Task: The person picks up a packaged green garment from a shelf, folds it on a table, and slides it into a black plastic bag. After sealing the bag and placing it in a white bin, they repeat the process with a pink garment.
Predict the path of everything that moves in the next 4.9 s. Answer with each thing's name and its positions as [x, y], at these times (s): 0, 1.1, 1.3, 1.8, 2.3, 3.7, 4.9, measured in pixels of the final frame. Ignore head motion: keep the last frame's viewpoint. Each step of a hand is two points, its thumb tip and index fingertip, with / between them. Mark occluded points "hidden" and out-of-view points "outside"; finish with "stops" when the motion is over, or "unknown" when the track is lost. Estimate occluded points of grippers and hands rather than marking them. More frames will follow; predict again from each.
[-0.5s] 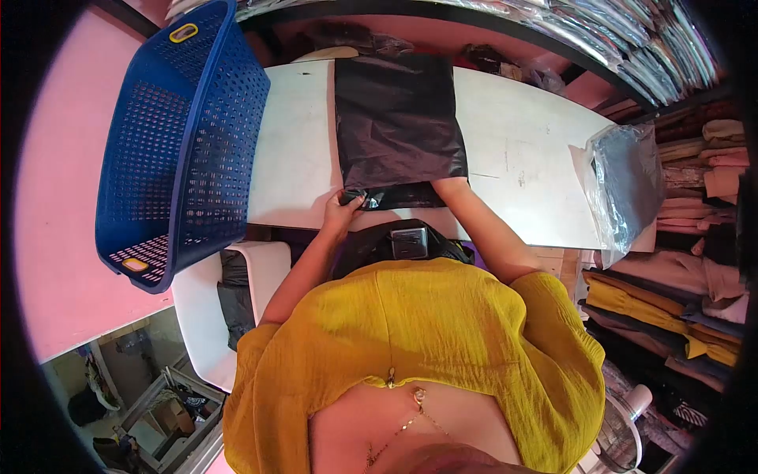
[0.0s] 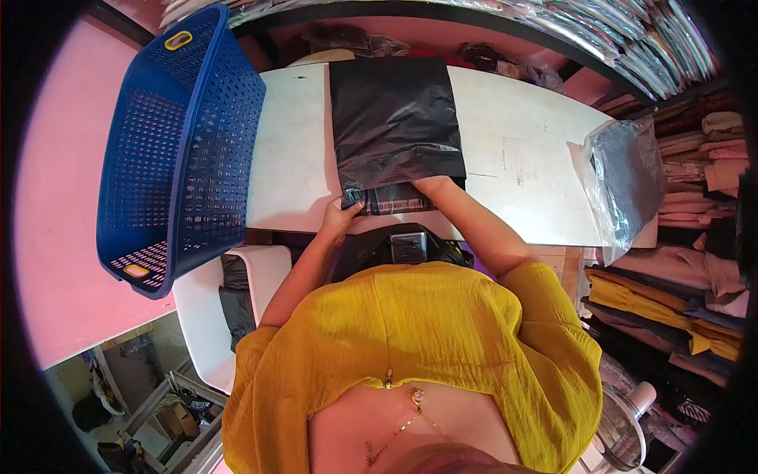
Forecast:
black plastic mailer bag: [396, 133] [396, 133] [396, 134] [396, 146] [395, 126] [411, 148] [410, 135]
left hand: [361, 203]/[360, 199] [323, 176]/[330, 185] [332, 158]/[338, 167] [316, 182]/[322, 157] [325, 123]/[333, 106] [329, 184]/[339, 165] [353, 151]/[344, 165]
right hand: [397, 157]/[395, 138] [432, 197]/[428, 191] [484, 144]/[481, 148] [482, 176]/[475, 153] [484, 114]/[482, 113] [485, 196]/[474, 176] [471, 148]/[474, 149]

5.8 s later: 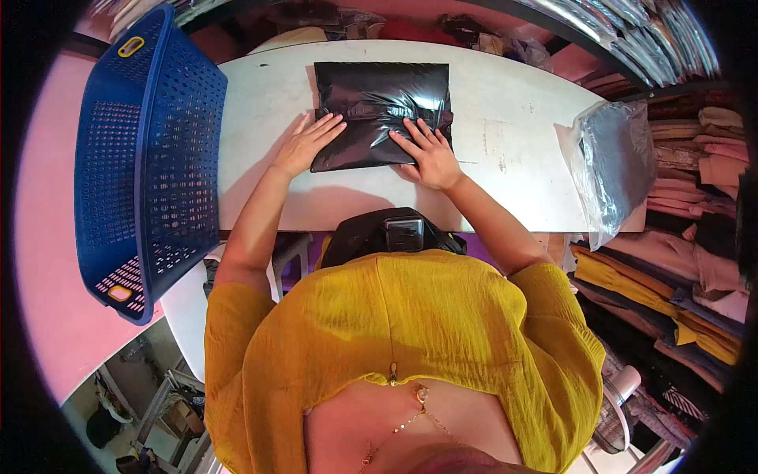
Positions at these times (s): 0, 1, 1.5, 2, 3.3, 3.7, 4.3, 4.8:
black plastic mailer bag: [383, 114] [396, 129] [396, 134] [394, 136] [368, 168] [338, 221] [196, 347] [215, 294]
left hand: [320, 141]/[345, 124] [334, 92]/[325, 99] [381, 107]/[377, 82] [341, 101]/[325, 104] [319, 192]/[316, 176] [308, 264]/[296, 250] [196, 373]/[184, 368] [191, 299]/[189, 286]
right hand: [402, 168]/[392, 135] [460, 90]/[470, 89] [412, 111]/[425, 85] [459, 103]/[469, 106] [427, 143]/[418, 135] [385, 169]/[374, 168] [216, 322]/[204, 323] [232, 294]/[233, 286]

